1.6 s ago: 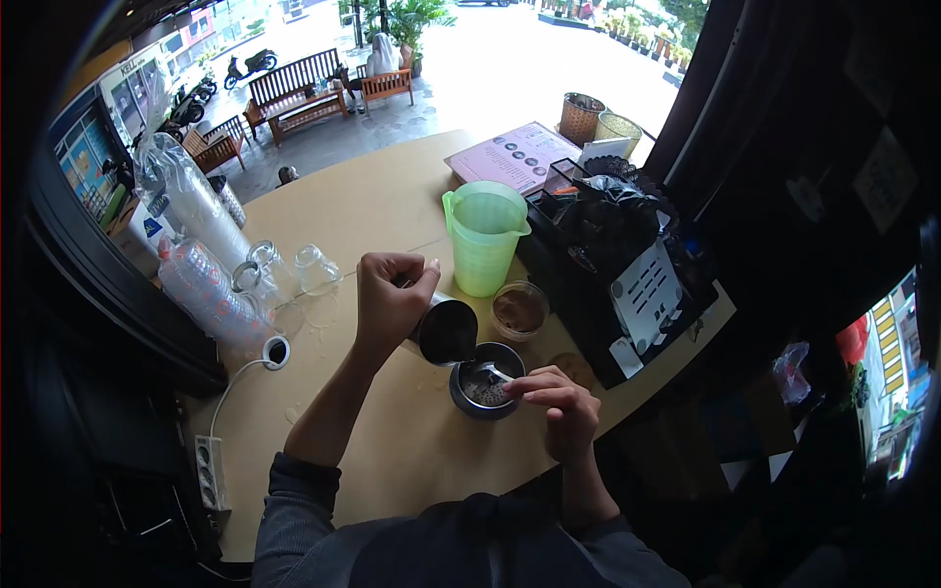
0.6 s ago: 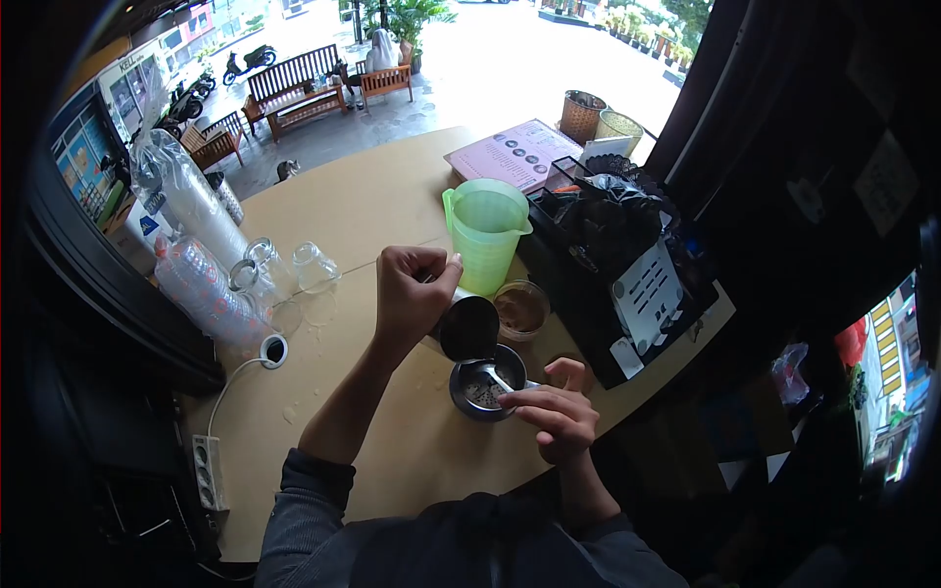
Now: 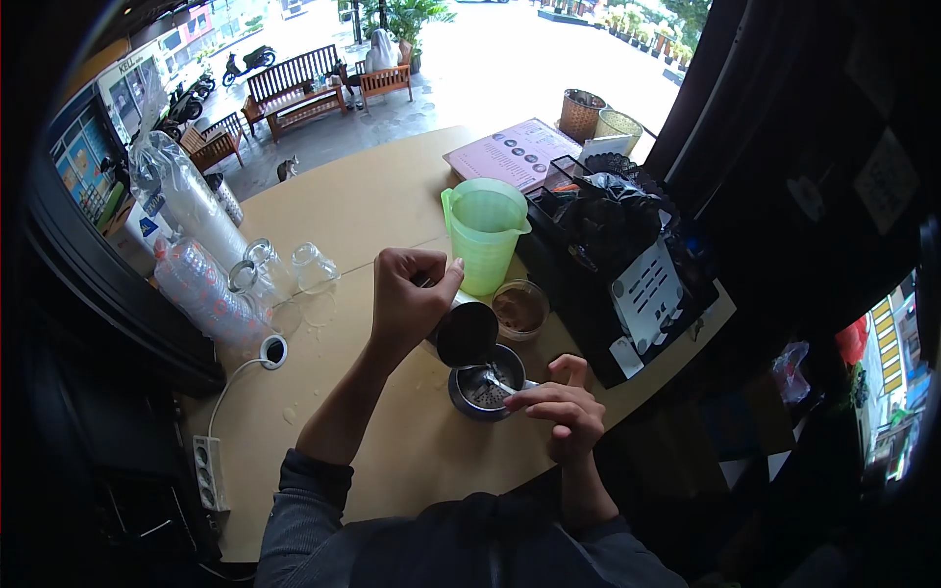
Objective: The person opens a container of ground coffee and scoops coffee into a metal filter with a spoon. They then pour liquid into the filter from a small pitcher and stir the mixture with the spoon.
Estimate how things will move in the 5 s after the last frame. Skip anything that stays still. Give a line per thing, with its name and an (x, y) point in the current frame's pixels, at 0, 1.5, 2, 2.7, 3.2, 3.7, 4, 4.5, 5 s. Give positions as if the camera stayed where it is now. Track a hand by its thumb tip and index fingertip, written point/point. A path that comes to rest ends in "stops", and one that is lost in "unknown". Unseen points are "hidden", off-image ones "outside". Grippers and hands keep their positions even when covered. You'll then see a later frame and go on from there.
small steel pitcher: (463, 332) (462, 327) (404, 341) stops
metal spoon: (501, 385) (512, 390) (502, 390) (505, 380) (505, 387) (500, 387) (499, 386) (521, 373) (564, 319)
left hand: (455, 262)/(417, 294) (450, 257)/(416, 294) (392, 297)/(370, 318) (376, 298)/(379, 314) (468, 400)/(449, 321) (502, 416)/(492, 327) (502, 418)/(494, 333) (504, 419)/(498, 339) (503, 418)/(496, 342)
right hand: (562, 432)/(530, 405) (567, 443)/(539, 412) (566, 430)/(532, 406) (565, 433)/(535, 401) (556, 429)/(533, 404) (572, 413)/(528, 400) (575, 407)/(536, 393) (597, 412)/(564, 389) (621, 336)/(603, 333)

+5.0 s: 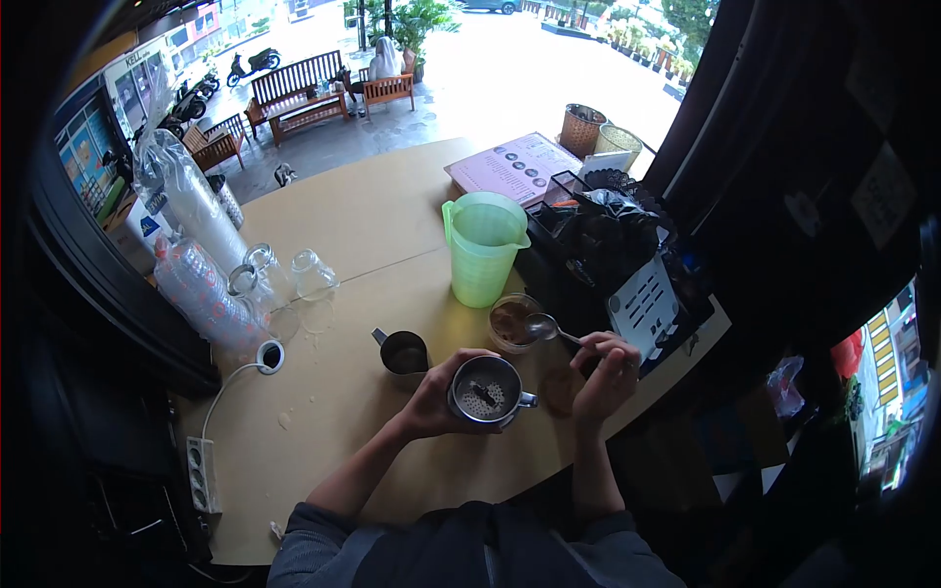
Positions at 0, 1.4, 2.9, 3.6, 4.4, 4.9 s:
small steel pitcher: (404, 357) (404, 357) (404, 357) (407, 357) (411, 337) (453, 326)
metal spoon: (562, 334) (542, 325) (568, 354) (515, 389) stops
left hand: (499, 429)/(494, 354) (499, 430)/(495, 357) (375, 332)/(361, 296) (379, 332)/(402, 326) (385, 303)/(401, 288) (432, 288)/(445, 265)
right hand: (617, 351)/(599, 347) (589, 309)/(572, 318) (663, 348)/(633, 354) (547, 414)/(541, 406) (548, 410)/(542, 404) (559, 406)/(549, 401)

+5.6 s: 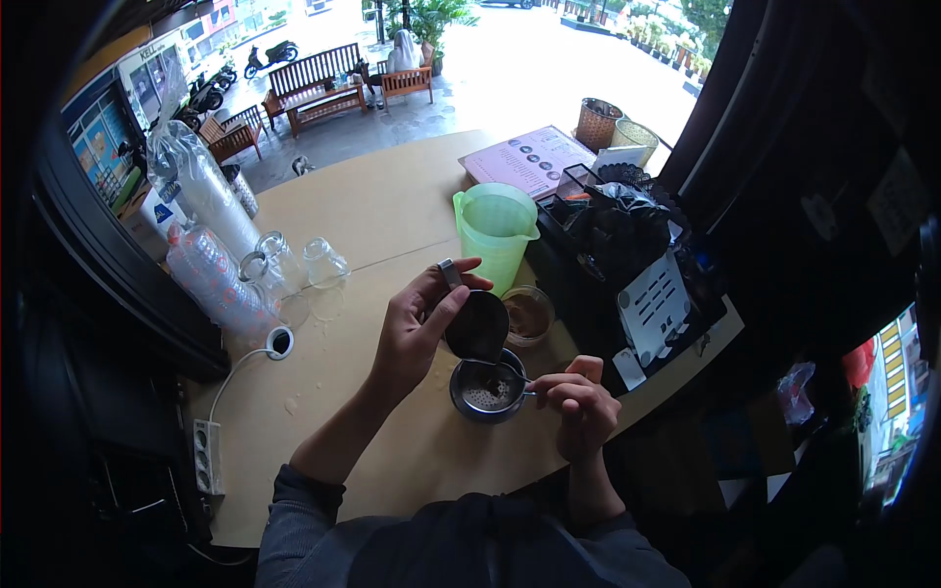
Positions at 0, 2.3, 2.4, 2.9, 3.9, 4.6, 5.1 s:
metal spoon: (520, 378) (499, 378) (499, 380) (501, 379) (503, 379) (504, 381) (511, 378)
right hand: (560, 400)/(550, 393) (524, 416)/(521, 402) (524, 408)/(519, 396) (544, 397)/(528, 391) (554, 409)/(532, 396) stops

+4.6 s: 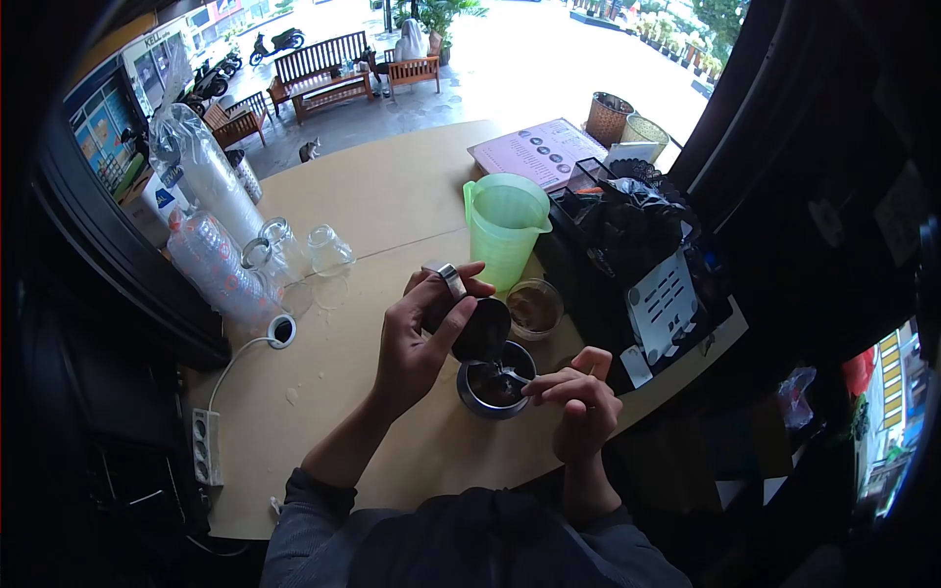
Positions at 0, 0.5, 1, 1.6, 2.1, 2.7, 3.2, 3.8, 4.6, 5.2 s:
small steel pitcher: (476, 326) (473, 319) (482, 323) (477, 324) (481, 323) (496, 323) (497, 323) (493, 327) (474, 337) (481, 339)
metal spoon: (518, 378) (525, 375) (520, 382) (514, 376) (520, 381) (533, 369) (539, 378) (525, 376) stops
left hand: (468, 301)/(477, 268) (460, 290)/(469, 259) (471, 294)/(482, 264) (466, 296)/(477, 265) (469, 295)/(479, 264) (494, 299)/(503, 278) (496, 301)/(506, 278) (487, 304)/(499, 273) (465, 313)/(474, 278) (479, 315)/(487, 282)
right hand: (564, 400)/(543, 394) (567, 403)/(549, 391) (533, 441)/(530, 406) (595, 392)/(548, 383) (611, 378)/(558, 381) (638, 403)/(579, 383) (625, 417)/(577, 394) (580, 429)/(550, 397) (604, 369)/(549, 374) (604, 384)/(549, 381)

